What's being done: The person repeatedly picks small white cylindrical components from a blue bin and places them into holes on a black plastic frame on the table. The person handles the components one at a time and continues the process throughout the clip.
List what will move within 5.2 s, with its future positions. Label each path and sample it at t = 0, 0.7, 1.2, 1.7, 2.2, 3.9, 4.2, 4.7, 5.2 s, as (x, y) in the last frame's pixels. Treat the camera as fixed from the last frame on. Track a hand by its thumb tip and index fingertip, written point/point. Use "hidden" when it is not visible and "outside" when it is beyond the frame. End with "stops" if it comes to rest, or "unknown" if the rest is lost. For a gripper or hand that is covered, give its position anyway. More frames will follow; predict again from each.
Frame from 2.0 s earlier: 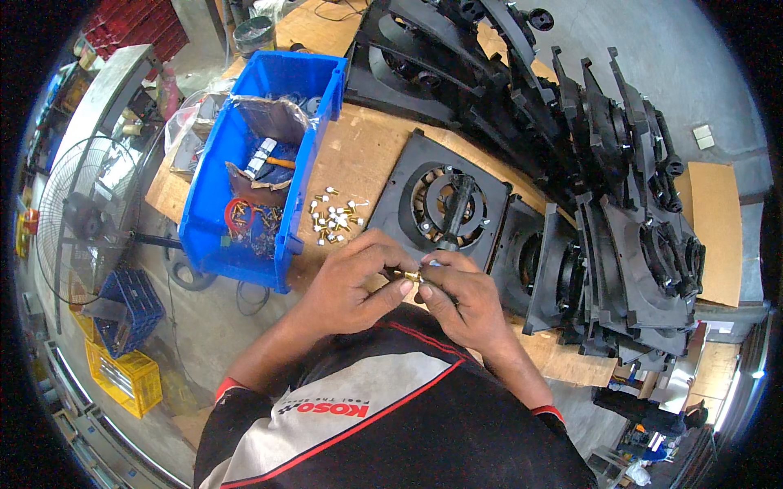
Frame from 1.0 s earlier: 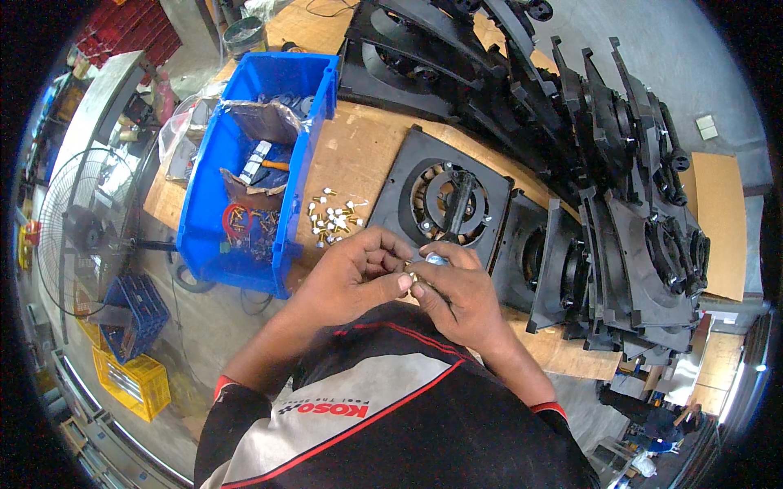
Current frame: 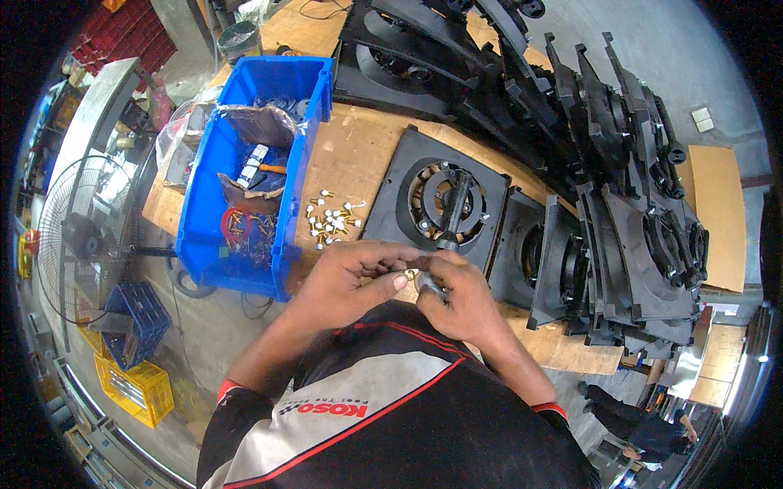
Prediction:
brass threaded fitting: (410, 274) (406, 259) (398, 273) (378, 249) (390, 235) (457, 314) stops
roll of white thread seal tape: (431, 279) (430, 282) hidden hidden hidden hidden (462, 320) (464, 320) (474, 318)
left hand: (404, 279)/(412, 259) (402, 265)/(404, 250) (411, 277)/(410, 254) (371, 236)/(371, 250) (385, 228)/(376, 248) (458, 318)/(446, 309) stops
right hand: (418, 292)/(416, 269) (414, 287)/(412, 275) (413, 271)/(412, 275) (399, 276)/(391, 258) (403, 261)/(401, 244) (455, 326)/(460, 318) (457, 327)/(471, 313) (458, 328)/(476, 314) (459, 321)/(466, 314)

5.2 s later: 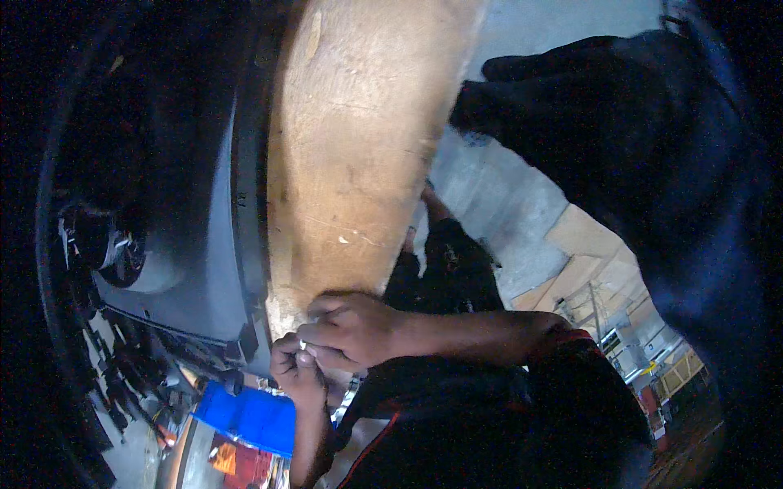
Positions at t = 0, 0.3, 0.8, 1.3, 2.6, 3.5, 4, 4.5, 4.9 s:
brass threaded fitting: (302, 345) (294, 371) outside outside (275, 480) (266, 472) (272, 478) (281, 483) (272, 475)
roll of white thread seal tape: (289, 393) (275, 433) outside outside hidden outside stops
left hand: (303, 353)/(303, 347) (294, 380)/(297, 372) outside/(278, 488) outside (285, 479)/(273, 477) (273, 479)/(269, 467) (282, 474)/(265, 471) (275, 484)/(295, 473) (277, 481)/(281, 470)
right hand: (315, 352)/(304, 337) (308, 382)/(297, 365) outside/(263, 487) outside outside/(276, 476) outside/(276, 483) outside/(277, 478) outside/(277, 483) outside/(275, 482)

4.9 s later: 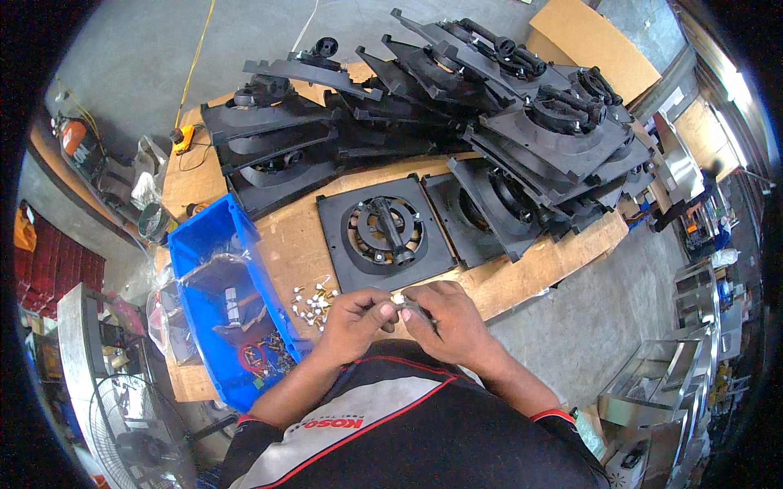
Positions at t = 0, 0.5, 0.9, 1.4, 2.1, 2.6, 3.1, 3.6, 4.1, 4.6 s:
brass threaded fitting: hidden hidden hidden hidden hidden hidden hidden hidden (341, 348) (412, 328)
left hand: (389, 305)/(395, 307) (396, 309)/(390, 291) (395, 318)/(400, 290) (396, 316)/(392, 300) (304, 271)/(305, 265) (292, 273)/(284, 258) (271, 346)/(266, 342) (275, 354)/(273, 348) (348, 355)/(333, 340) (411, 338)/(388, 322)
right hand: (408, 315)/(407, 298) (403, 304)/(407, 303) (401, 310)/(404, 304) (400, 317)/(404, 312) (443, 310)/(439, 295) (421, 324)/(417, 313) (419, 326)/(418, 326) (414, 330)/(412, 329) (393, 319)/(388, 317) (419, 336)/(398, 323)

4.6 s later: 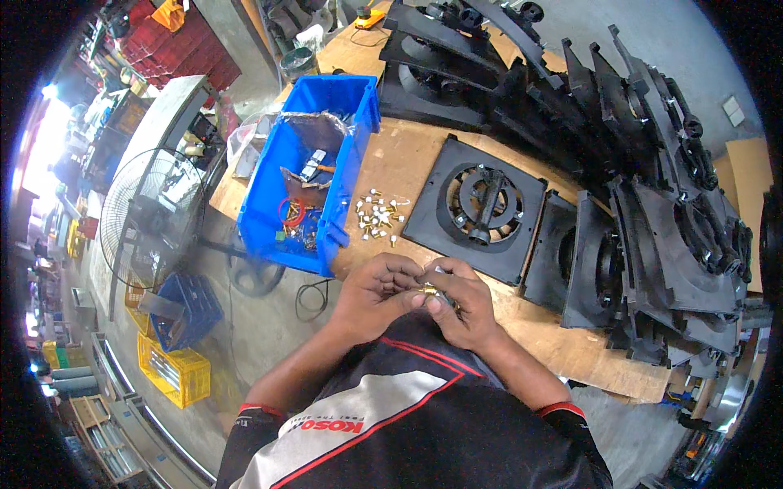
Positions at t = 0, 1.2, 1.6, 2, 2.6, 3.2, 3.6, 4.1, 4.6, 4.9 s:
brass threaded fitting: (428, 290) (422, 277) (428, 280) (425, 265) (417, 246) (427, 263) (428, 269) (434, 268) (436, 255) (436, 256)
roll of white thread seal tape: (438, 271) (456, 266) (457, 261) (463, 259) (454, 248) (455, 253) (455, 256) (456, 279) (451, 274) (457, 271)
left hand: (419, 297)/(415, 267) (430, 289)/(429, 251) (423, 287)/(424, 252) (418, 269)/(418, 256) (409, 243)/(411, 241) (429, 270)/(429, 254) (418, 278)/(424, 256) (427, 277)/(434, 256) (428, 262)/(430, 248) (428, 260)/(427, 245)
right hand: (426, 300)/(421, 276) (432, 300)/(428, 267) (436, 298)/(429, 260) (441, 301)/(436, 255) (427, 267)/(433, 254) (433, 261)/(423, 272) (436, 280)/(434, 262) (439, 284)/(441, 257) (446, 280)/(443, 263) (443, 272)/(443, 266)

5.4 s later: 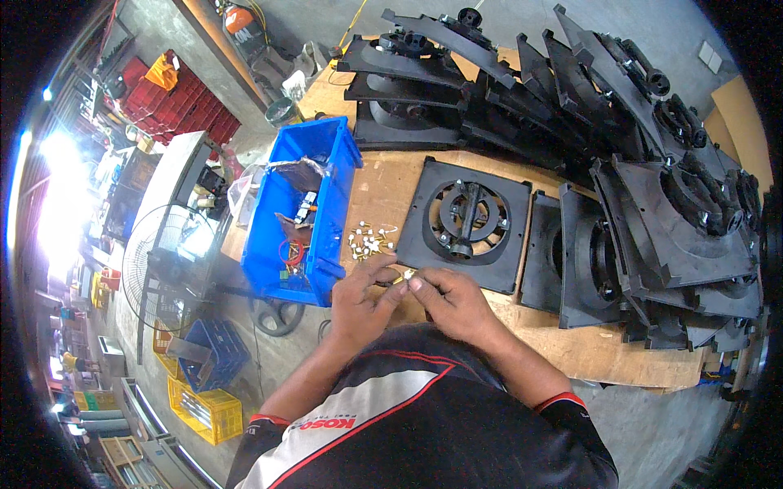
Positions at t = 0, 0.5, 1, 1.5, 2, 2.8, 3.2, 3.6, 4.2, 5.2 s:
brass threaded fitting: (405, 276) (408, 294) (411, 288) (412, 297) (406, 289) (411, 291) (408, 291) (403, 279) (412, 282) (404, 297)
roll of white thread seal tape: (427, 281) (430, 272) (436, 271) (436, 268) (434, 272) (429, 267) (428, 271) (422, 290) hidden hidden
left hand: (402, 284)/(392, 259) (393, 290)/(406, 307) (404, 296)/(404, 293) (406, 306)/(401, 299) (402, 300)/(394, 291) (401, 289)/(406, 299) (395, 291)/(405, 301) (393, 283)/(398, 287) (412, 291)/(401, 281) (408, 300)/(407, 293)
right hand: (412, 284)/(413, 289) (411, 302)/(411, 286) (416, 301)/(413, 283) (423, 296)/(421, 285) (416, 301)/(416, 287) (418, 300)/(417, 284) (417, 300)/(413, 283) (419, 302)/(418, 282) (419, 290)/(422, 287) (412, 298)/(414, 301)

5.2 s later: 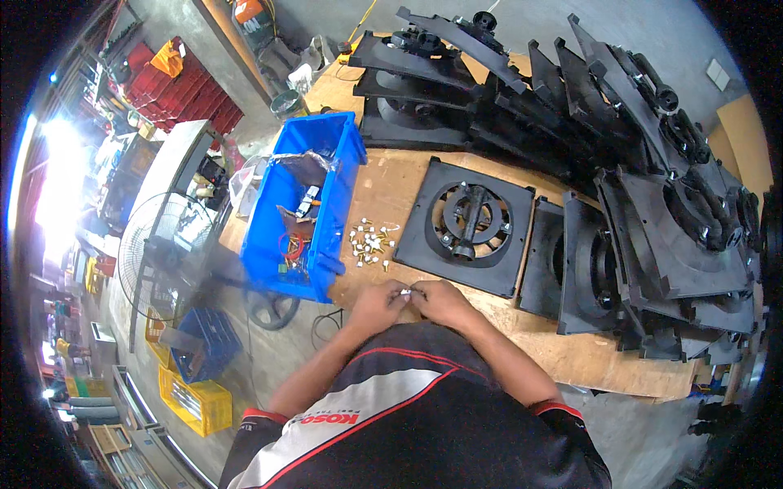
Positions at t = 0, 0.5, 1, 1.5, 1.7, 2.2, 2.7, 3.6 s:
roll of white thread seal tape: hidden (417, 313) (472, 308) (422, 301) (382, 278) stops
left hand: (408, 296)/(407, 289) (377, 257)/(379, 256) (372, 239)/(367, 221) (370, 316)/(368, 301) (360, 321)/(357, 309) (329, 359)/(329, 361) (417, 450)/(420, 455) (432, 454)/(432, 455)
right hand: (412, 294)/(414, 297) (419, 312)/(422, 311) (472, 309)/(471, 310) (423, 303)/(423, 298) (388, 296)/(385, 281) (409, 285)/(401, 263) (382, 324)/(370, 319) (400, 352)/(393, 347)

